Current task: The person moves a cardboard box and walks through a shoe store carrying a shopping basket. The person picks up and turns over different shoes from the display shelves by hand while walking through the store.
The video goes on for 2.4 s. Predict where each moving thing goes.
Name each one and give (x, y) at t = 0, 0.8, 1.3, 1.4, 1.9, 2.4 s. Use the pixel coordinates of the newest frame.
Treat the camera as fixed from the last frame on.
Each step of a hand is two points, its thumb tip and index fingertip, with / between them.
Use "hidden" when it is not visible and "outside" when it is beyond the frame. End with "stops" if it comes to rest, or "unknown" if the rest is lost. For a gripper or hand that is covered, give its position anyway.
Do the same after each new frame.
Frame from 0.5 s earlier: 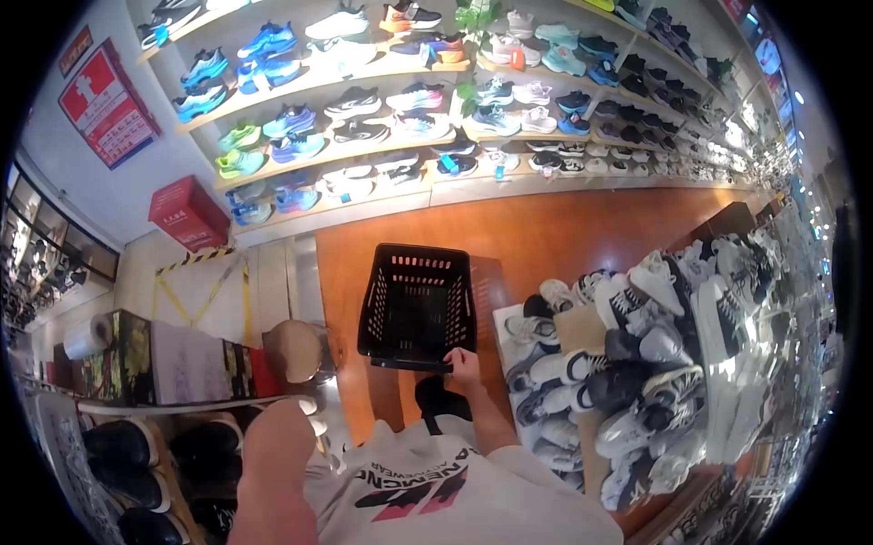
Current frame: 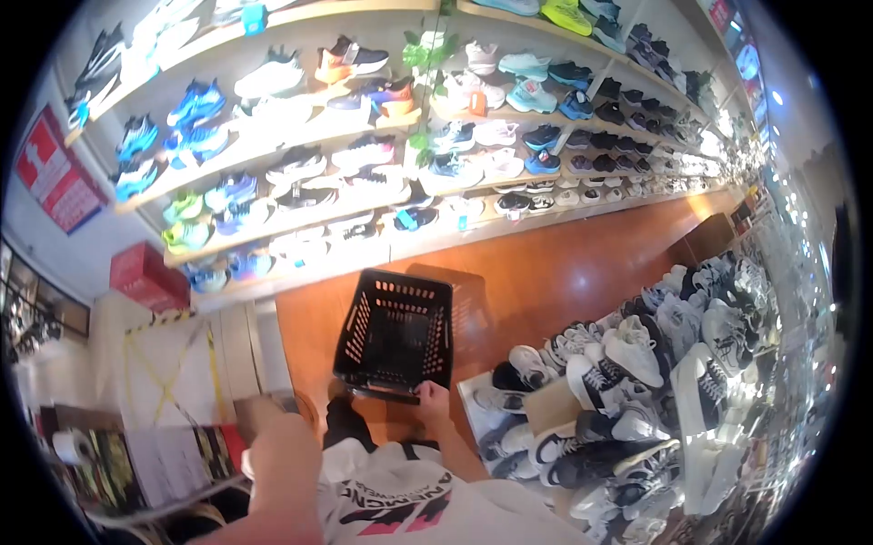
black plastic shopping basket: (396, 334) (428, 273) (472, 273) (490, 274) (569, 249) (606, 219)
right hand: (425, 382)/(419, 391) (426, 321)/(416, 329) (461, 322)/(453, 330) (479, 324)/(470, 330) (557, 277)/(548, 279) (604, 251)/(597, 252)

